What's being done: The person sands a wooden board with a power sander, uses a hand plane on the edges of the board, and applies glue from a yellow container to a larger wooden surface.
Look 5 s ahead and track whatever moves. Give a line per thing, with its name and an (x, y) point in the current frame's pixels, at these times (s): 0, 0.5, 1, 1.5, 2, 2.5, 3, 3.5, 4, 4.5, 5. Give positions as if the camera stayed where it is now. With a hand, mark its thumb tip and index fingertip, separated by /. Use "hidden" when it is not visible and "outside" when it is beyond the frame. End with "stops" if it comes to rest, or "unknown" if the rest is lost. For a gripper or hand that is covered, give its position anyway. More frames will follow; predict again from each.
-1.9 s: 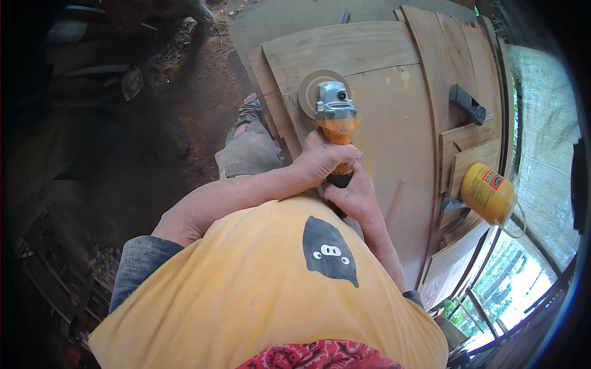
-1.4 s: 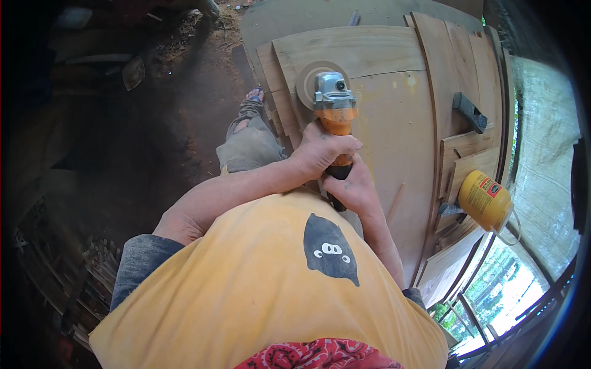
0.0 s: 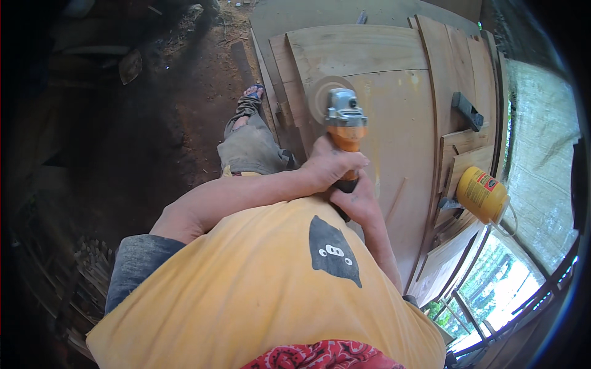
orange angle grinder with sanding disc: (346, 132) (327, 131) (341, 122) (341, 109) (375, 136) (394, 155) (336, 133) (332, 136) (317, 112) (337, 195) (312, 132)
left hand: (362, 156)/(354, 145) (352, 156)/(343, 145) (358, 146)/(352, 138) (359, 133)/(354, 125) (360, 151)/(357, 128) (312, 121)/(309, 89) (353, 149)/(351, 142) (352, 155)/(349, 144) (332, 135)/(329, 132) (342, 214)/(344, 204) (319, 157)/(319, 152)
right hand: (328, 184)/(335, 165) (322, 190)/(328, 168) (323, 175)/(330, 157) (324, 163)/(330, 146) (347, 185)/(354, 169) (363, 191)/(371, 180) (322, 187)/(334, 164) (317, 191)/(327, 171) (290, 174)/(304, 157) (289, 215)/(309, 206) (264, 169)/(290, 161)

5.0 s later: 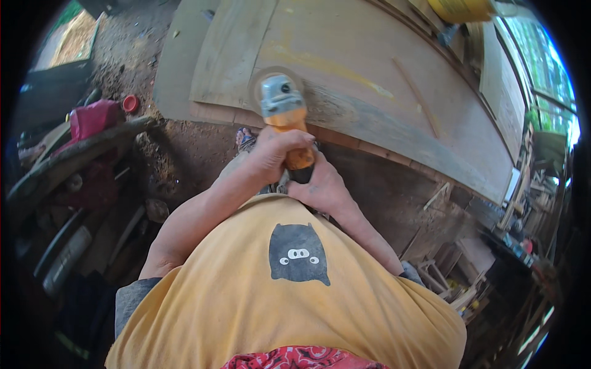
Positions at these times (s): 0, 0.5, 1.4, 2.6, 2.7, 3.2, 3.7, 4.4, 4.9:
orange angle grinder with sanding disc: (288, 124) (325, 127) (292, 130) (286, 130) (281, 125) (303, 124) (295, 111) (288, 112) (307, 112)
left hand: (311, 135)/(310, 128) (344, 142)/(341, 136) (315, 145)/(314, 137) (297, 140)/(298, 130) (301, 139)/(300, 129) (316, 136)/(314, 128) (307, 119)/(306, 114) (297, 118)/(296, 111) (318, 122)/(318, 113)
right hand: (292, 183)/(303, 153) (312, 177)/(325, 161) (295, 185)/(306, 167) (284, 184)/(300, 166) (287, 185)/(303, 166) (292, 178)/(309, 162) (287, 165)/(299, 149) (283, 166)/(299, 149) (295, 167)/(310, 152)

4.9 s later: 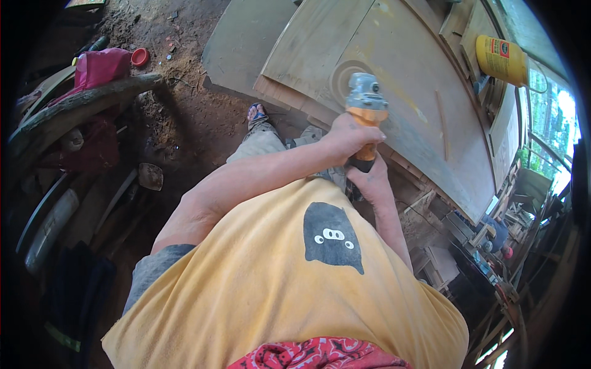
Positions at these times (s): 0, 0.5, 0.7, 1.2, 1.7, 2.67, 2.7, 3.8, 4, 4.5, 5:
orange angle grinder with sanding disc: (367, 119) (363, 93) (380, 97) (354, 134) (393, 165) (371, 125) (366, 120) (327, 95) (343, 53) (337, 70) (381, 21)
left hand: (381, 134)/(377, 123) (367, 122)/(357, 108) (327, 134)/(323, 106) (371, 147)/(367, 139) (403, 182)/(400, 172) (386, 145)/(381, 138) (382, 139)/(376, 132) (354, 101)/(347, 97) (367, 63)/(360, 60) (362, 74)/(355, 71) (400, 31)/(393, 28)
right hand: (344, 164)/(354, 152) (349, 143)/(356, 129) (361, 143)/(369, 132) (333, 178)/(349, 156) (363, 194)/(370, 185) (347, 166)/(354, 154) (344, 163)/(352, 151) (333, 147)/(339, 127) (344, 111)/(347, 97) (338, 119)/(343, 104) (375, 71)/(376, 69)

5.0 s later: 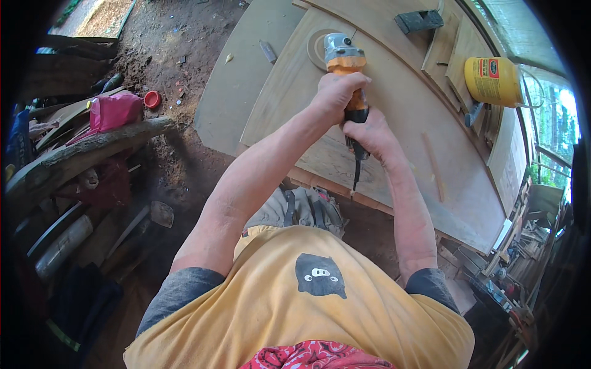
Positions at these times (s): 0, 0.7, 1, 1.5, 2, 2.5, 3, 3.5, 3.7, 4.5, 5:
orange angle grinder with sanding disc: (347, 70) (302, 120) (331, 70) (312, 115) (369, 137) (369, 175) (283, 207) (286, 217) (284, 221) (430, 181) (434, 184)
short wide wooden board: (504, 148) (504, 148) (504, 148) (504, 148) (504, 148) (486, 122) (481, 181) (356, 133) (328, 99) (307, 95) (313, 92)
left hand: (367, 77)/(361, 75) (322, 122)/(318, 121) (351, 74)/(346, 74) (334, 118)/(329, 114) (381, 150)/(377, 146) (381, 193)/(378, 175) (310, 225)/(312, 193) (303, 242)/(311, 199) (305, 244)/(311, 202) (368, 162)/(364, 129) (333, 119)/(330, 88)
right hand: (345, 125)/(348, 121) (310, 175)/(319, 156) (334, 128)/(339, 121) (323, 168)/(328, 152) (349, 187)/(357, 162) (486, 157)/(490, 167) (478, 217)/(469, 214) (385, 165)/(378, 170) (347, 145)/(347, 151) (395, 213)/(396, 196) (407, 213)/(410, 202)

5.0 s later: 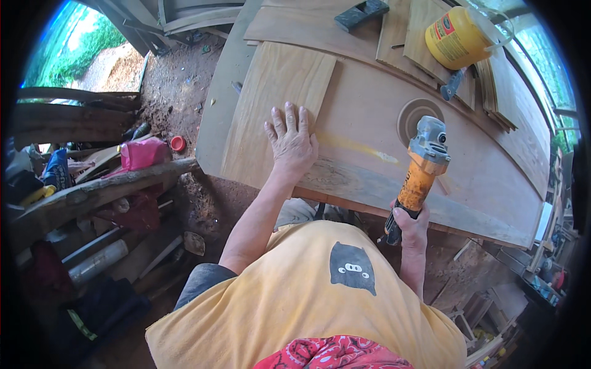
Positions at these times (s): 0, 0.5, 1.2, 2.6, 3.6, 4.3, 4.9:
orange angle grinder with sanding disc: (423, 171) (418, 172) (417, 173) (503, 235) (279, 140) (285, 76) (293, 69)
short wide wooden board: (279, 113) (279, 114) (275, 113) (486, 156) (490, 133) stops
left hand: (313, 133)/(302, 106) (309, 103)/(290, 79) (297, 88)/(259, 71) (485, 126)/(480, 124) (297, 137)/(295, 132) (298, 71)/(297, 72) (305, 65)/(305, 67)
right hand: (397, 207)/(401, 196) (392, 207)/(396, 195) (394, 210)/(401, 197) (478, 248)/(483, 241) (311, 175)/(305, 155) (306, 108)/(312, 98) (316, 105)/(319, 93)

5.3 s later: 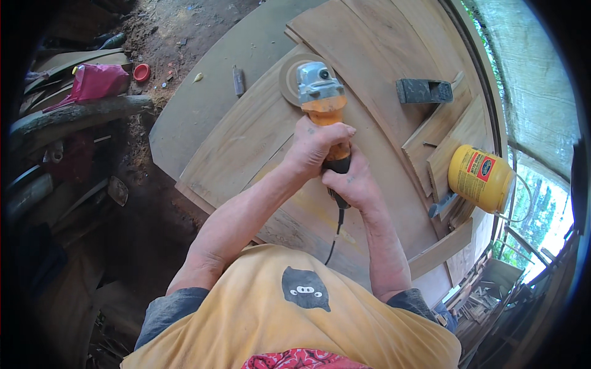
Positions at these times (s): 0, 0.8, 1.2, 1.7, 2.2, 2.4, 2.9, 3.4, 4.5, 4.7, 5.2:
orange angle grinder with sanding disc: (326, 112) (322, 120) (255, 189) (258, 185) (263, 187) (262, 209) (283, 215) (279, 220) (296, 202) (299, 192) (328, 157)
left hand: (348, 128)/(342, 121) (345, 137)/(338, 125) (281, 196)/(277, 184) (281, 200)/(278, 189) (286, 204)/(284, 191) (284, 220)/(282, 209) (303, 235)/(298, 218) (297, 239)/(294, 226) (317, 220)/(314, 207) (319, 210)/(317, 200) (349, 175)/(345, 165)
right hand: (324, 168)/(331, 149) (323, 181)/(328, 161) (289, 231)/(288, 201) (282, 232)/(287, 203) (288, 234)/(290, 206) (294, 246)/(297, 218) (302, 254)/(305, 226) (295, 259)/(300, 230) (309, 245)/(310, 222) (311, 241)/(310, 217) (331, 209)/(332, 189)

